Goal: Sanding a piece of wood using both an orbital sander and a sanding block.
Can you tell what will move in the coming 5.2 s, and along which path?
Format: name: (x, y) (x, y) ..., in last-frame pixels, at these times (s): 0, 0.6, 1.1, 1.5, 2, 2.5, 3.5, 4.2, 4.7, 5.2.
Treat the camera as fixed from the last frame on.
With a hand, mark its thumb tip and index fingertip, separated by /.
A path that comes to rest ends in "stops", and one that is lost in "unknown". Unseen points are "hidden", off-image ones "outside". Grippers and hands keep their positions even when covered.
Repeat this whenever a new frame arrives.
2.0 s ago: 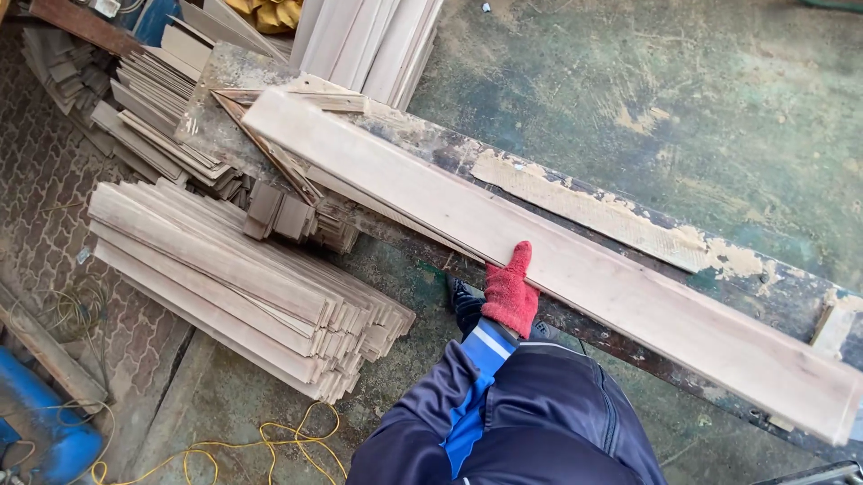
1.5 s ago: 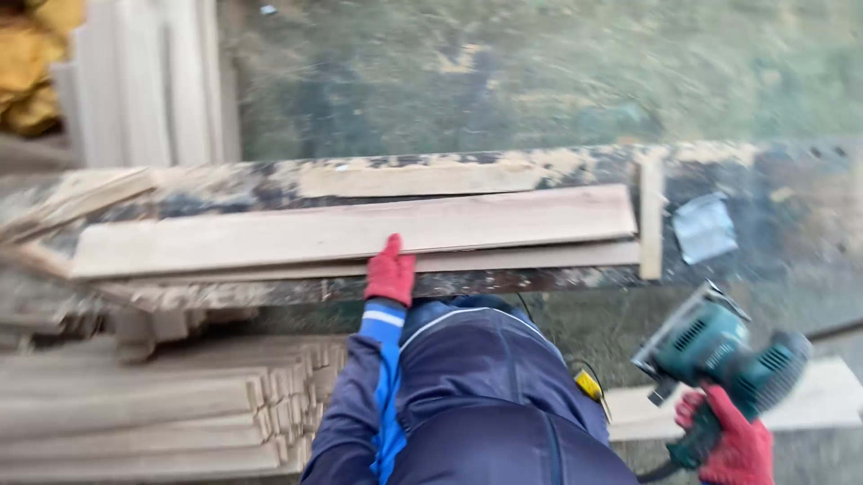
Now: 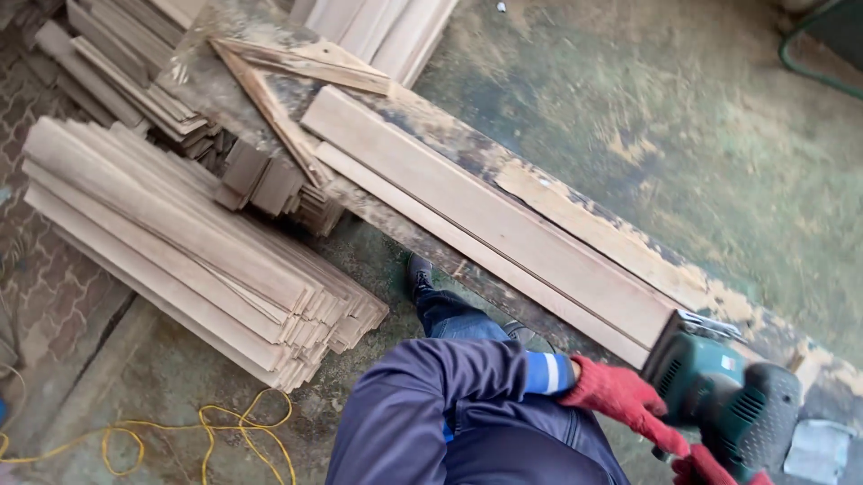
teal orbital sander: (725, 397) (455, 228) (448, 222) (444, 221) (390, 187) (311, 155) (324, 160) (385, 186) (338, 151) (322, 169)
left hand: (670, 436)/(646, 439) (500, 265)/(523, 271) (501, 239)/(515, 241) (499, 243)/(510, 237) (435, 202)/(450, 202) (348, 155)/(371, 161) (346, 155)/(373, 168) (405, 194)/(429, 206) (359, 146)/(385, 161) (350, 163)/(373, 174)
right hand: (676, 442)/(679, 439) (480, 278)/(486, 269) (469, 255)/(475, 246) (460, 245)/(469, 247) (395, 209)/(409, 209) (316, 166)/(334, 167) (341, 179)/(358, 177) (405, 214)/(421, 216) (356, 172)/(376, 172) (348, 186)/(358, 183)

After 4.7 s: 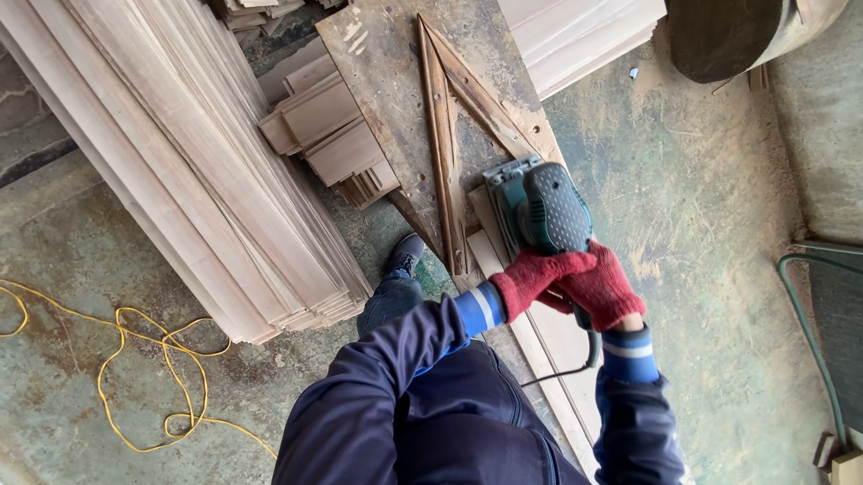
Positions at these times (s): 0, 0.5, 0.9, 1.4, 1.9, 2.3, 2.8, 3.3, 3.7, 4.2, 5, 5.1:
teal orbital sander: (542, 212) (513, 215) (553, 260) (611, 349) (584, 332) (539, 266) (517, 165) (523, 168) (554, 267) (612, 452) (567, 352) (552, 323)
left hand: (592, 255)/(584, 265) (568, 260)/(561, 265) (596, 314)/(587, 314) (641, 424)/(630, 418) (626, 407)/(623, 399) (586, 326)/(573, 313) (566, 215)/(552, 221) (574, 215)/(554, 225) (606, 330)/(576, 319) outside (611, 416)/(588, 401) (599, 388)/(576, 374)
right hand: (551, 255)/(560, 258) (537, 266)/(537, 256) (557, 308)/(568, 310) (599, 410)/(606, 397) (591, 398)/(601, 394) (554, 313)/(554, 319) (533, 209)/(536, 216) (538, 217)/(541, 220) (565, 318)/(568, 314) outside (579, 395)/(577, 402) (567, 369)/(565, 374)

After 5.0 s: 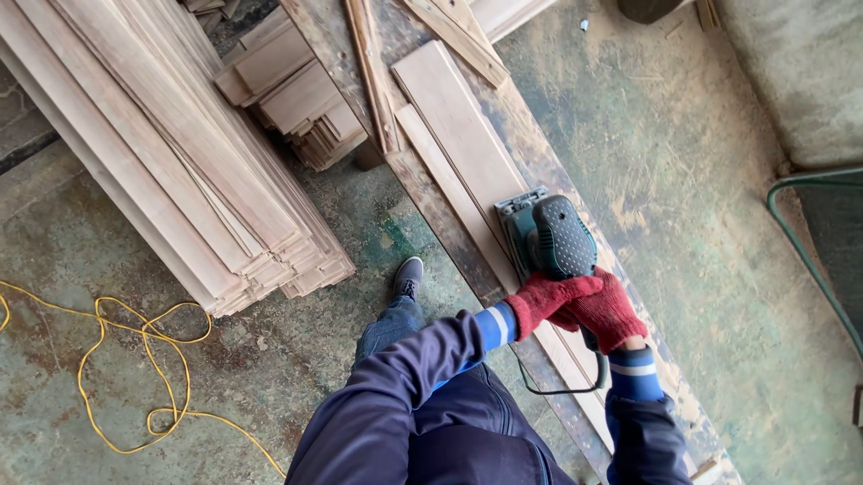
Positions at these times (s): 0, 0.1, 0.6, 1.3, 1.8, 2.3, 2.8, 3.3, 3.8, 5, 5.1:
teal orbital sander: (550, 240) (529, 211) (451, 65) (480, 105) (585, 260) (634, 443) (630, 426) (542, 302) (483, 159) outside outside
left hand: (601, 280)/(582, 288) (582, 250)/(564, 260) (496, 82)/(489, 112) (535, 129)/(527, 152) (647, 307)/(623, 308) outside outside/(666, 484) (604, 348)/(578, 344) (548, 194)/(528, 207) outside outside
right hand: (570, 278)/(572, 290) (551, 248)/(552, 260) (475, 102)/(480, 112) (506, 148)/(510, 152) (613, 301)/(609, 304) outside (644, 475)/(652, 472) (558, 354)/(568, 342) (507, 212)/(513, 202) outside outside

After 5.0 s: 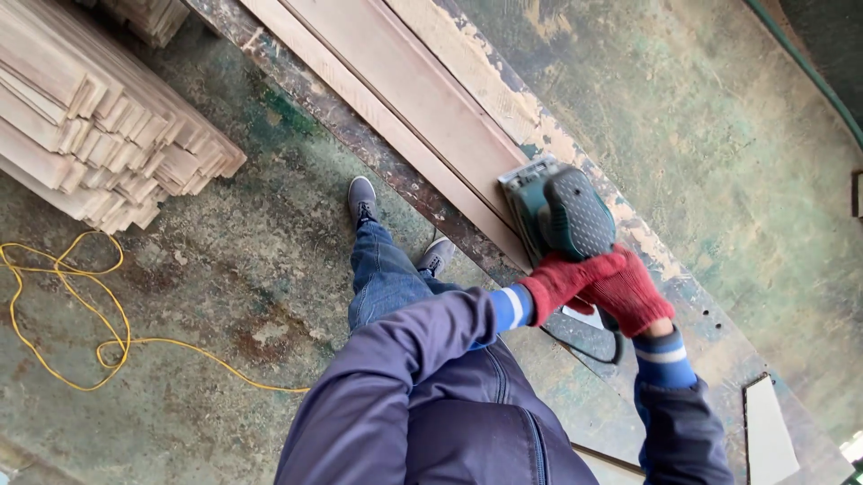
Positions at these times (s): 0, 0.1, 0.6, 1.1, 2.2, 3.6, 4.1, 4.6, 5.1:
teal orbital sander: (562, 216) (583, 233) (544, 198) (427, 127) outside outside outside (295, 55) (377, 123)
left hand: (620, 250)/(604, 267) (639, 270)/(617, 287) (599, 233)/(577, 252) (481, 151)/(470, 171) outside outside (216, 18)/outside (307, 94)/(327, 100) (407, 167)/(408, 178)
right hand: (591, 254)/(587, 261) (604, 271)/(600, 279) (562, 239)/(571, 244) (446, 172)/(456, 170) outside outside outside (298, 89)/(314, 99) (387, 165)/(392, 172)

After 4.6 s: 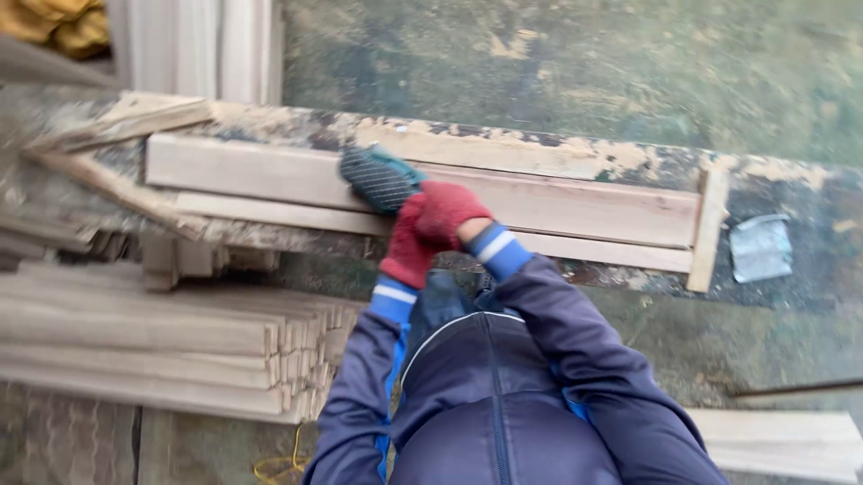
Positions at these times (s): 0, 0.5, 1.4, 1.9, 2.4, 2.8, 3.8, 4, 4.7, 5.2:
teal orbital sander: (384, 182) (475, 187) (715, 206) (817, 247) outside stops
gray-blue sandpaper pad: (760, 248) (760, 248) (760, 248) (760, 248) (760, 248) (715, 251) (485, 175) (441, 174) (603, 188) (547, 174)
left hand: (402, 202)/(419, 195) (527, 202)/(525, 209) (807, 252)/(783, 246) (639, 240)/(636, 234) (504, 251)/(507, 244) (527, 251)/(525, 246) (354, 125)/(323, 94) (350, 119)/(316, 85) (347, 122)/(313, 85) (340, 128)/(311, 97)
right hand: (414, 207)/(423, 204) (518, 214)/(517, 216) (789, 249)/(769, 256) (838, 288)/(841, 291) (862, 267)/outside (717, 226)/(714, 222) (429, 203)/(452, 160) (397, 211)/(408, 170) (538, 202)/(568, 173) (495, 195)/(515, 158)

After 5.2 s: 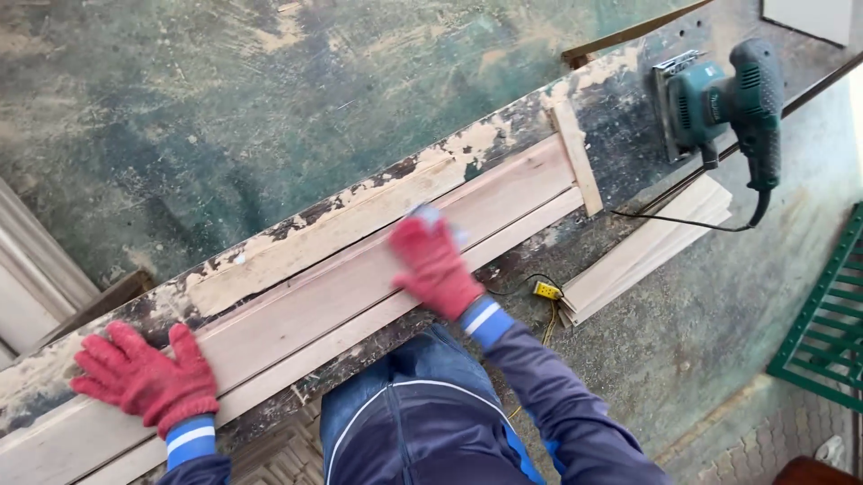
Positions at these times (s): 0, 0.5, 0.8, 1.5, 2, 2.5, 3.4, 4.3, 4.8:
gray-blue sandpaper pad: (434, 232) (448, 240) (560, 168) (449, 221) (486, 208) (474, 225) (480, 213) (441, 228) (505, 211)
left hand: (180, 331)/(112, 324) (178, 327)/(114, 321) (173, 329)/(108, 323) (177, 323)/(116, 316) (182, 324)/(122, 317) (185, 323)/(126, 317) stops
right hand: (397, 281)/(393, 233) (403, 291)/(404, 242) (490, 186)/(525, 155) (388, 270)/(408, 219) (418, 246)/(443, 197) (424, 266)/(431, 217) (420, 244)/(444, 193) (397, 283)/(393, 234) (443, 249)/(467, 201)

